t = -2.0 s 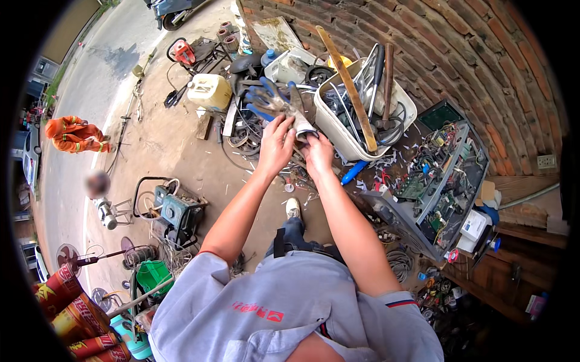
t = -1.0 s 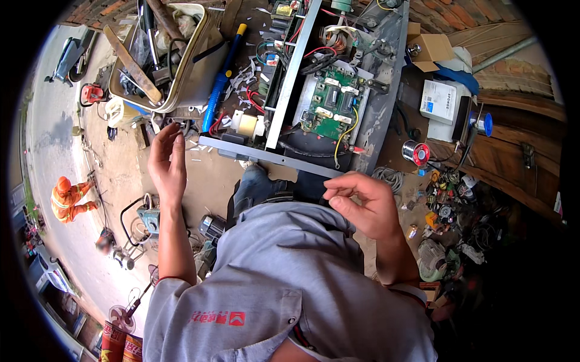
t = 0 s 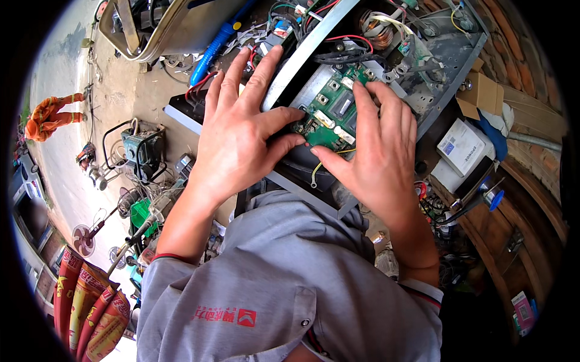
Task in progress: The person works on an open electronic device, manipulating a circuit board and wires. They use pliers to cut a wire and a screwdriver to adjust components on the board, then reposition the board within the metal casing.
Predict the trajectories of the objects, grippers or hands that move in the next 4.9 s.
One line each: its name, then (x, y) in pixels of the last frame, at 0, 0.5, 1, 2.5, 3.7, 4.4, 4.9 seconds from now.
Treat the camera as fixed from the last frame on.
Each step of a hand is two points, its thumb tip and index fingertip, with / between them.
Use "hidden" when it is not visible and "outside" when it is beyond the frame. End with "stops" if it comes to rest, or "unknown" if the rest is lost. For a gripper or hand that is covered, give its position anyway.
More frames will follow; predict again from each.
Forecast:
right hand: (327, 148)/(359, 83) (325, 141)/(353, 82) (367, 137)/(375, 83) (337, 135)/(351, 85) (337, 132)/(351, 82) (341, 128)/(357, 80) (340, 126)/(354, 79)

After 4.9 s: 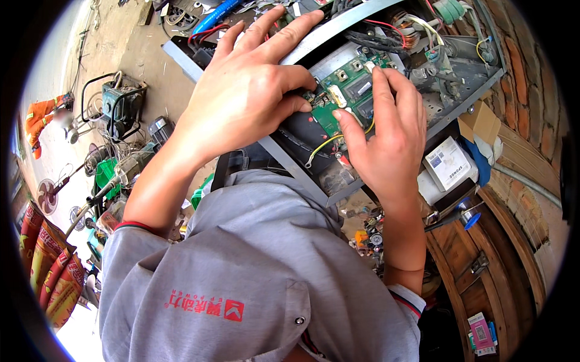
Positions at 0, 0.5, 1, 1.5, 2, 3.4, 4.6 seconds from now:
left hand: (302, 105)/(311, 80) (294, 107)/(301, 85) stops
right hand: (346, 111)/(376, 69) (342, 115)/(374, 70) (343, 116)/(374, 70) (344, 115)/(375, 70) (367, 118)/(392, 73) (355, 133)/(385, 83) (346, 109)/(373, 68)

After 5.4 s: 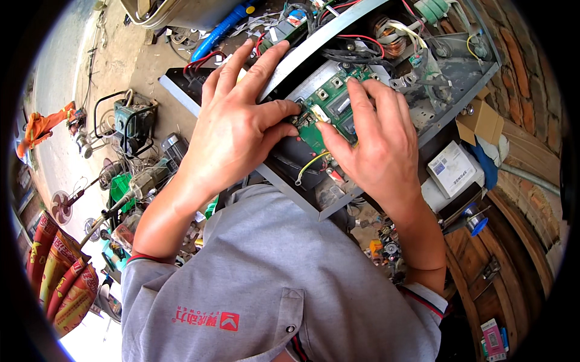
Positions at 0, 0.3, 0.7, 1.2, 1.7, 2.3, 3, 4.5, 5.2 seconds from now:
right hand: (329, 124)/(352, 81) (329, 125)/(353, 80) (326, 126)/(351, 80) (326, 126)/(350, 80) (328, 124)/(351, 78) (369, 150)/(386, 115) (325, 172)/(368, 144) (325, 163)/(338, 161) (327, 158)/(338, 152)

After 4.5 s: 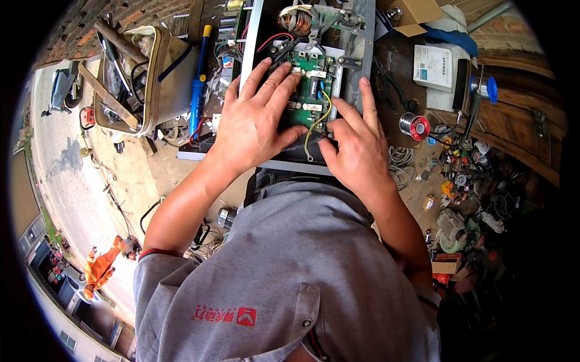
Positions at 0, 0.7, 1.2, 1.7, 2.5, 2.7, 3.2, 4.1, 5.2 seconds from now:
right hand: (327, 138)/(335, 130) (325, 133)/(329, 123) (324, 132)/(326, 122) (325, 132)/(327, 126) (327, 135)/(330, 128) (326, 134)/(329, 128) (324, 134)/(326, 127) (325, 141)/(333, 133) (321, 133)/(328, 120)

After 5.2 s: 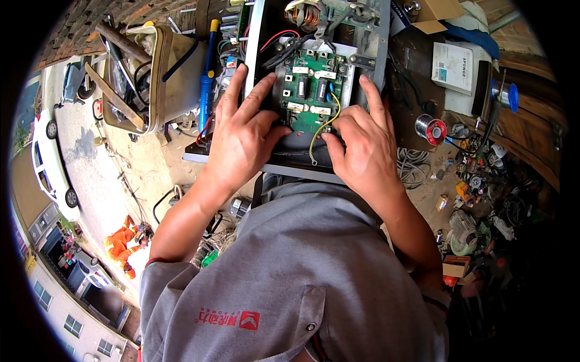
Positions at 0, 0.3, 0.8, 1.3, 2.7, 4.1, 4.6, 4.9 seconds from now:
left hand: (278, 131)/(272, 116) (279, 132)/(277, 114) (281, 134)/(279, 118) (282, 134)/(280, 117) (332, 108)/(288, 65) (317, 113)/(269, 69) (303, 138)/(256, 80) (307, 139)/(260, 77)
right hand: (331, 135)/(338, 122) (328, 138)/(339, 124) (328, 138)/(336, 127) (329, 136)/(339, 129) (353, 63)/(346, 51) (306, 52)/(303, 48) (310, 53)/(306, 55) (305, 57)/(304, 62)

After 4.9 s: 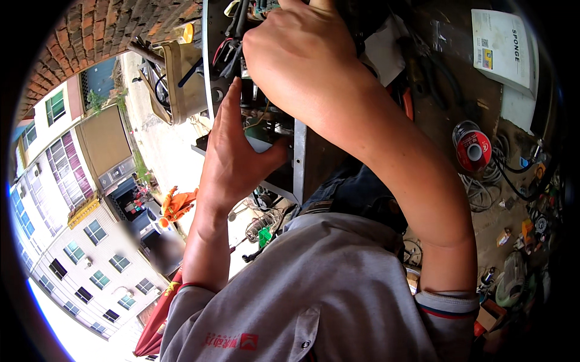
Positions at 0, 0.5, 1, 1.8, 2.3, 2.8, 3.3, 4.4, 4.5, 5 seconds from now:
green circuit board with yellow wire: (257, 104) (257, 104) (257, 104) (257, 104) (267, 74) (266, 71) (237, 75) (203, 113) (197, 121) (218, 100)
left hand: (284, 141)/(238, 82) (290, 145)/(239, 91) (280, 153)/(272, 134) (285, 141)/(269, 129) (318, 97)/(256, 68) (317, 94)/(260, 66) (275, 89)/(246, 70) (217, 65)/(244, 58) (213, 71)/(242, 69) (220, 53)/(246, 43)
right hand: (256, 59)/(266, 62) (271, 59)/(282, 64) (305, 48)/(305, 50) (325, 48)/(321, 45) (327, 43)/(324, 43) (326, 44)/(323, 40) (297, 41)/(294, 27) (314, 110)/(310, 107) (315, 107)/(311, 104) (316, 96)/(305, 99)

